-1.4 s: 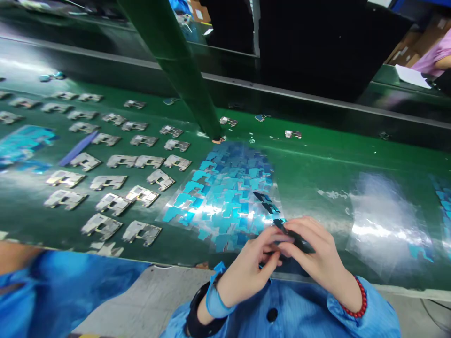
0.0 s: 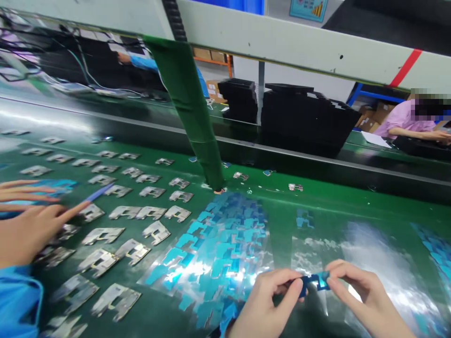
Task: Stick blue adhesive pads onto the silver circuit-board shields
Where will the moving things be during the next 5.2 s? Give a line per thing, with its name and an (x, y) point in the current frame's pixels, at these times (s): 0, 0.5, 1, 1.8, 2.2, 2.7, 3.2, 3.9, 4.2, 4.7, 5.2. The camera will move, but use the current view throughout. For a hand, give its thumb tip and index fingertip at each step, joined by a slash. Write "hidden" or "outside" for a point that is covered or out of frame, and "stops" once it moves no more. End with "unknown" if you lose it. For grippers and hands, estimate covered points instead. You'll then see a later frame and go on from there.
silver shielded circuit board: (296, 187) (296, 187) (304, 185) (294, 256) (292, 254) stops
blue adhesive pad: (315, 282) (291, 165) (293, 170) (313, 252) (300, 248) (293, 253) stops
right hand: (328, 281)/(328, 292) (301, 177)/(303, 177) (300, 188)/(306, 176) (329, 261)/(329, 262) (317, 256)/(316, 253) (310, 258)/(309, 246) (309, 257)/(310, 255) (308, 260)/(309, 257) (308, 260)/(308, 255) stops

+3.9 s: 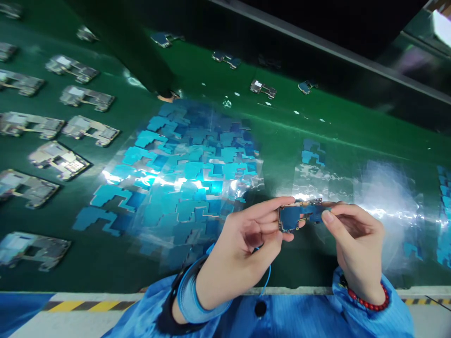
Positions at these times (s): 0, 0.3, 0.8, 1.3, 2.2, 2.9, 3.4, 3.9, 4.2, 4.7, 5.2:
silver shielded circuit board: (300, 214) (299, 214) (300, 213) (300, 213) (297, 209) (302, 226) (376, 118) (417, 136) stops
silver shielded circuit board: (263, 89) (263, 89) (263, 89) (263, 89) (263, 89) (263, 89) (263, 89) (324, 63) (282, 211) (248, 290) (277, 267)
blue adhesive pad: (300, 216) (300, 216) (300, 215) (300, 214) (297, 211) (302, 226) (377, 117) (417, 136) stops
clear backing strip with blue pads: (311, 177) (311, 177) (311, 177) (311, 177) (311, 177) (311, 177) (311, 177) (311, 177) (311, 177) (306, 190) (302, 227)
left hand: (291, 228)/(296, 200) (291, 228)/(297, 200) (290, 228)/(297, 200) (294, 227)/(297, 201) (296, 216)/(292, 202) (302, 226)/(292, 214) (284, 216)/(286, 206) (270, 203)/(269, 186) (274, 203)/(275, 190) (277, 211)/(279, 219) (300, 229)/(303, 227)
right hand: (320, 217)/(323, 215) (320, 217)/(325, 215) (318, 216)/(324, 213) (319, 217)/(324, 214) (313, 215)/(318, 216) (313, 229)/(306, 231) (373, 115)/(378, 113) (313, 105)/(318, 102) (292, 208)/(293, 190) (323, 219)/(316, 210) (309, 232)/(310, 218)

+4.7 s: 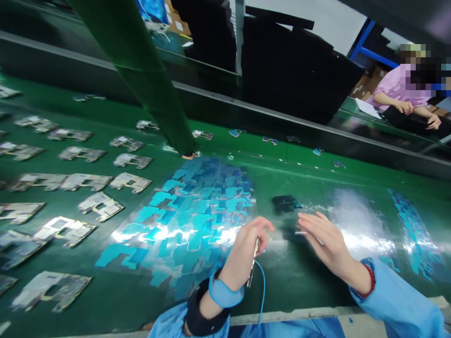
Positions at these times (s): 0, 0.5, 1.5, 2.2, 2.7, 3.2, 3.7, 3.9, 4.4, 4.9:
silver shielded circuit board: (253, 263) (270, 252) (255, 264) (257, 292) (277, 239) (282, 219) (289, 221) (289, 220) (288, 223) (288, 224)
blue adhesive pad: hidden hidden (308, 209) (300, 242) (307, 223) (301, 226) (294, 231) (292, 230) stops
clear backing strip with blue pads: (290, 214) (291, 245) (274, 211) stops
left hand: (268, 224)/(271, 235) (287, 239)/(290, 242) (268, 216)/(261, 210) (290, 240)/(284, 257) (272, 229)/(273, 221) (282, 226)/(275, 217) (278, 224)/(279, 219) (278, 226)/(281, 217) (284, 235)/(282, 217) (284, 235)/(282, 219)
right hand: (305, 234)/(298, 226) (292, 240)/(292, 228) (333, 201)/(326, 201) (312, 236)/(310, 233) (323, 223)/(324, 224) (314, 226)/(315, 225) (308, 228)/(310, 227) (306, 228)/(308, 227) stops

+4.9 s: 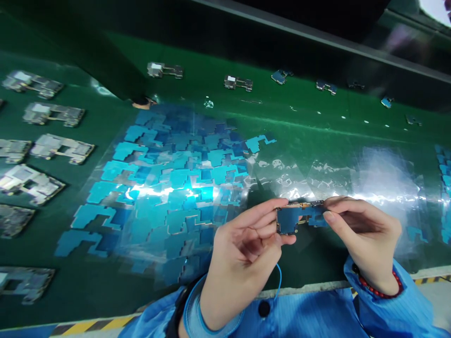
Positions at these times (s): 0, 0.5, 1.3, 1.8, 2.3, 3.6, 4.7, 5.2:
silver shielded circuit board: (300, 216) (301, 216) (300, 216) (299, 215) (299, 212) hidden (405, 115) (405, 115)
silver shielded circuit board: (238, 84) (238, 84) (238, 84) (238, 84) (238, 84) (285, 98) (253, 199) (251, 250)
blue adhesive pad: (300, 219) (301, 218) (300, 217) (299, 215) (297, 213) hidden (405, 115) (405, 115)
clear backing strip with blue pads: (278, 178) (278, 178) (278, 178) (278, 178) (278, 178) (278, 178) (278, 178) (284, 189)
left hand: (292, 230)/(290, 202) (291, 231)/(289, 203) (291, 222)/(289, 204) (294, 218)/(288, 205) (288, 214)/(279, 201) (277, 216)/(283, 210) (232, 182)/(243, 180) (271, 193)/(271, 201)
right hand: (323, 215)/(330, 215) (323, 216)/(330, 217) (323, 214)/(329, 216) (321, 215)/(326, 217) (326, 207)/(332, 205) (283, 99)/(284, 93) (272, 165)/(268, 144) (300, 197)/(291, 190)

